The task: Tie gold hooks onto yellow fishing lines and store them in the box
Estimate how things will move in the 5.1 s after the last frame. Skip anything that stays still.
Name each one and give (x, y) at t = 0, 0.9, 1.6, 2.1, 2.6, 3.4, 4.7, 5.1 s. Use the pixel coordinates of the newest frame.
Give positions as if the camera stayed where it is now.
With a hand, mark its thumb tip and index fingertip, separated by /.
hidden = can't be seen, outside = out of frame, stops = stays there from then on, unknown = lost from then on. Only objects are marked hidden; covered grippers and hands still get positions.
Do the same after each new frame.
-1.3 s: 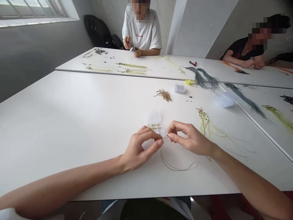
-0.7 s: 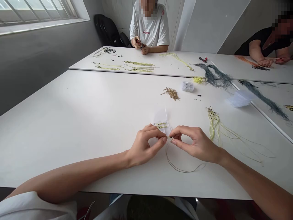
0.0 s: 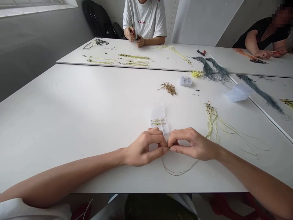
yellow fishing line with loop: (174, 174) (176, 187) (182, 185) (182, 175) (187, 164) (181, 164) (179, 171) (179, 174)
small gold hook: hidden hidden hidden (161, 86) (175, 109) (171, 119) (168, 125) (169, 126)
left hand: (167, 150)/(166, 154) (167, 163)/(165, 168) (162, 122)/(162, 125) (163, 89)/(160, 86) (174, 110)/(171, 118) (173, 123)/(171, 118) (167, 126)/(168, 129) (167, 126)/(170, 127)
right hand: (172, 150)/(174, 153) (175, 165)/(174, 162) (171, 148)/(169, 147) (171, 138)/(171, 138) (182, 117)/(181, 118) (175, 123)/(173, 124) (170, 129)/(168, 130) (171, 131)/(169, 133)

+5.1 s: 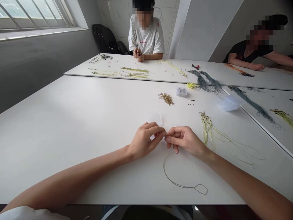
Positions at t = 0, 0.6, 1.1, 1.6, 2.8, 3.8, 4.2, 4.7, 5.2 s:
yellow fishing line with loop: (174, 183) (174, 183) (175, 182) (178, 174) (180, 173) (180, 172) (181, 170) (180, 166) (183, 166)
small gold hook: (165, 134) (165, 134) (163, 132) (164, 130) (166, 136) (166, 136) (169, 140) (164, 137) (166, 132)
left hand: (163, 134)/(166, 136) (163, 133)/(166, 135) (162, 129)/(162, 134) (162, 129)/(161, 134) (164, 136)/(167, 140) (164, 134)/(165, 140) (164, 141)/(164, 146) (164, 132)/(162, 141) (163, 132)/(160, 141)
right hand: (167, 139)/(165, 141) (166, 140)/(166, 143) (166, 139)/(165, 139) (167, 137)/(167, 139) (167, 139)/(167, 142) (169, 139)/(166, 138) (170, 135)/(172, 139) (166, 138)/(169, 143) (171, 133)/(173, 137)

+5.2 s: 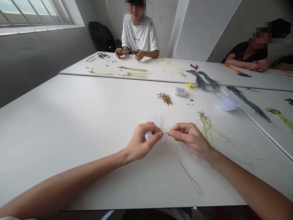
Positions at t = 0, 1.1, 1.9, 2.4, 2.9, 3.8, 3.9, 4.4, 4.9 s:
yellow fishing line with loop: (184, 169) (183, 168) (177, 158) (177, 156) (179, 164) (179, 165) (178, 165) (174, 150) (167, 135)
small gold hook: (165, 133) (169, 140) (168, 139) (168, 135) hidden hidden hidden (166, 138) (167, 134)
left hand: (163, 133)/(160, 142) (169, 140)/(168, 149) (169, 140)/(171, 146) (167, 137)/(167, 137) (166, 150)/(175, 152) (166, 146)/(174, 147) (164, 146)/(172, 148) (162, 138)/(164, 141) (169, 137)/(166, 145)
right hand: (171, 134)/(173, 138) (171, 141)/(174, 144) (174, 141)/(169, 140) (174, 136)/(175, 139) (170, 153)/(172, 156) (169, 152)/(169, 153) (169, 151)/(171, 154) (168, 140)/(169, 144) (173, 136)/(171, 140)

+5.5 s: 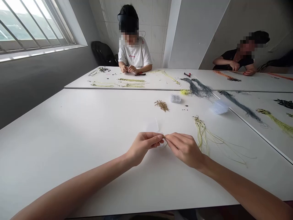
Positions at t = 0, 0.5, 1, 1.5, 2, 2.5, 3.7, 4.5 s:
yellow fishing line with loop: (163, 141) (164, 142) (164, 138) (165, 139) (164, 138) (164, 138) (167, 135) (171, 135)
left hand: (163, 136)/(165, 142) (164, 137)/(165, 143) (164, 135)/(166, 141) (166, 136)/(168, 143) (164, 136)/(168, 141) (164, 136)/(166, 143) (166, 140)/(171, 147) (168, 143)/(168, 151)
right hand: (169, 140)/(164, 142) (169, 140)/(165, 144) (165, 140)/(162, 139) (165, 144)/(163, 143) (165, 143)/(164, 143) (165, 144)/(163, 144) (168, 136)/(167, 138) (173, 126)/(173, 128)

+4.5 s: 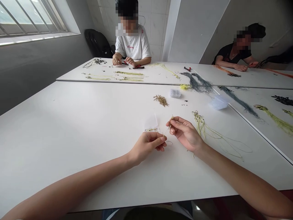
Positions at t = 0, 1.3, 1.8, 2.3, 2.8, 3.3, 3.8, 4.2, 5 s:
yellow fishing line with loop: (170, 130) (165, 131) (165, 132) (164, 134) (163, 133) (166, 128) (168, 130) (166, 127) (170, 126)
left hand: (167, 138)/(167, 146) (160, 127)/(163, 129) (161, 128)/(163, 132) (162, 130)/(164, 134) (161, 128)/(163, 133) (155, 128)/(155, 134) (167, 135)/(172, 137) (167, 134)/(171, 140) (167, 132)/(169, 134)
right hand: (173, 121)/(172, 122) (167, 132)/(165, 133) (166, 131)/(166, 134) (165, 134)/(164, 136) (164, 133)/(164, 136) (169, 127)/(168, 127) (169, 128)/(168, 130) (167, 129)/(166, 131) (172, 124)/(171, 125)

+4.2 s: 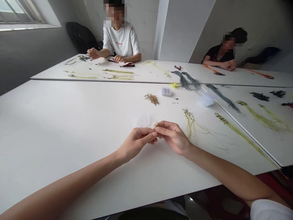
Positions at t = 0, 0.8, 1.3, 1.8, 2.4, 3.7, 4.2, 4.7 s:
left hand: (158, 134)/(162, 140) (157, 132)/(160, 134) (151, 133)/(153, 139) (152, 136)/(152, 143) (150, 132)/(151, 137) (132, 116)/(134, 117) (158, 140)/(162, 141) (157, 138)/(157, 146)
right hand: (158, 129)/(157, 131) (162, 124)/(161, 125) (162, 124)/(162, 125) (160, 125)/(161, 125) (160, 126)/(160, 127) (156, 134)/(156, 133) (158, 130)/(157, 131) (159, 130)/(159, 130)

